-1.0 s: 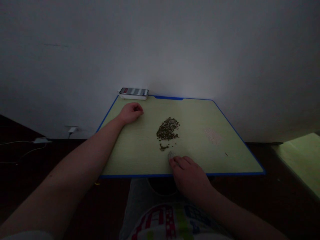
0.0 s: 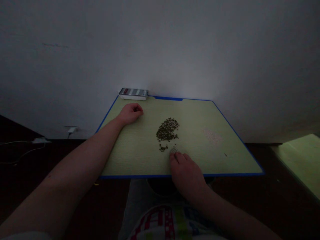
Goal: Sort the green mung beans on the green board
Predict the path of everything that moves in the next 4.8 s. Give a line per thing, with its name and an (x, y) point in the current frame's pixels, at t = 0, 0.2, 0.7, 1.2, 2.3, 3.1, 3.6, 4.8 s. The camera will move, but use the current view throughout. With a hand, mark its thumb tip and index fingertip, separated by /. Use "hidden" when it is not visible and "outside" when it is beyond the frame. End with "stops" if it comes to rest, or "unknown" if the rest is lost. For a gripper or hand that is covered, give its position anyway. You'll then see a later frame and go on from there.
clear plastic protractor: (173, 151) (176, 148) (199, 137) (177, 147) (170, 146) (185, 145) (189, 137) (184, 130)
right hand: (176, 164)/(170, 155) (179, 160)/(174, 152) (199, 144)/(197, 140) (182, 157)/(177, 150) (174, 157)/(169, 150) (186, 154)/(182, 147) (191, 144)/(187, 140) (190, 129)/(183, 127)

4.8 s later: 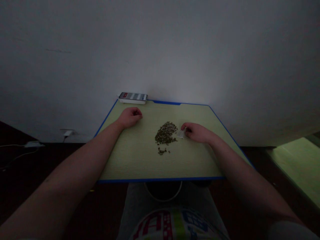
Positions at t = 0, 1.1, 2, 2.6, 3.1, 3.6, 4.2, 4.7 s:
clear plastic protractor: (182, 133) (184, 144) (166, 135) (164, 143) (186, 151) (183, 149) (182, 151) (181, 151)
right hand: (188, 133)/(181, 131) (190, 145)/(186, 141) (169, 132)/(161, 132) (170, 139)/(162, 139) (192, 150)/(185, 147) (188, 149)/(182, 144) (188, 150)/(181, 146) (185, 151)/(178, 147)

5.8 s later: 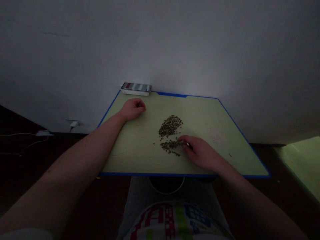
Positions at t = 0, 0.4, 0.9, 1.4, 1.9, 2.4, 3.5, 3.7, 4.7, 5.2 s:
clear plastic protractor: (180, 147) (180, 148) (180, 149) (180, 151) (177, 151) (175, 148) (170, 151) (168, 154) (174, 158) (170, 166)
right hand: (185, 145)/(177, 141) (186, 147)/(178, 143) (186, 148)/(179, 143) (187, 149)/(179, 144) (184, 149)/(176, 144) (181, 147)/(174, 143) (175, 147)/(167, 143) (174, 149)/(164, 147) (182, 156)/(174, 149) (179, 165)/(172, 158)

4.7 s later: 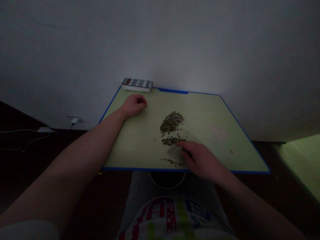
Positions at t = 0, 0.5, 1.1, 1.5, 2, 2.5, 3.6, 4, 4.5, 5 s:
clear plastic protractor: (175, 154) (171, 162) (156, 160) (168, 165) (167, 169) (145, 146) (167, 154) (176, 156) (166, 154) (178, 153)
right hand: (183, 152)/(175, 145) (181, 161)/(173, 154) (162, 152)/(152, 154) (176, 163)/(166, 161) (180, 182)/(169, 175) (149, 160)/(144, 153) (170, 170)/(164, 160) (182, 171)/(173, 162) (170, 169)/(163, 160) (185, 167)/(176, 159)

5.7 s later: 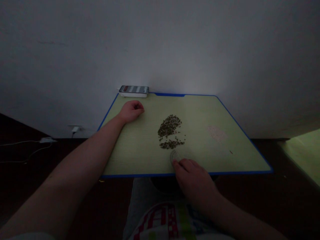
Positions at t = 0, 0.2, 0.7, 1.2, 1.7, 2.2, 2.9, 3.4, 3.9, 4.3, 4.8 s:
clear plastic protractor: (174, 157) (177, 156) (176, 154) (176, 154) (182, 151) (181, 151) (194, 146) (210, 134) (198, 144) (191, 139) (195, 132)
right hand: (181, 171)/(172, 163) (182, 171)/(174, 163) (181, 168)/(174, 160) (182, 168)/(175, 161) (187, 163)/(180, 156) (186, 164)/(179, 157) (199, 156)/(194, 151) (210, 143)/(206, 139) (205, 150)/(201, 148) (198, 143)/(195, 141) (200, 136)/(198, 127)

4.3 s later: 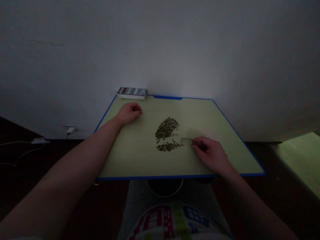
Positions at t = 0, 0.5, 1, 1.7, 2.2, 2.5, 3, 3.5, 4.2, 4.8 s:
clear plastic protractor: (188, 141) (192, 134) (186, 142) (189, 151) (189, 153) (189, 154) (193, 151) (190, 157) (191, 148) (189, 152)
right hand: (194, 145)/(192, 143) (196, 138)/(194, 129) (192, 146)/(188, 139) (197, 155)/(192, 148) (198, 157)/(193, 150) (197, 158)/(192, 150) (199, 155)/(195, 148) (197, 159)/(192, 153) (198, 152)/(195, 144) (196, 156)/(191, 148)

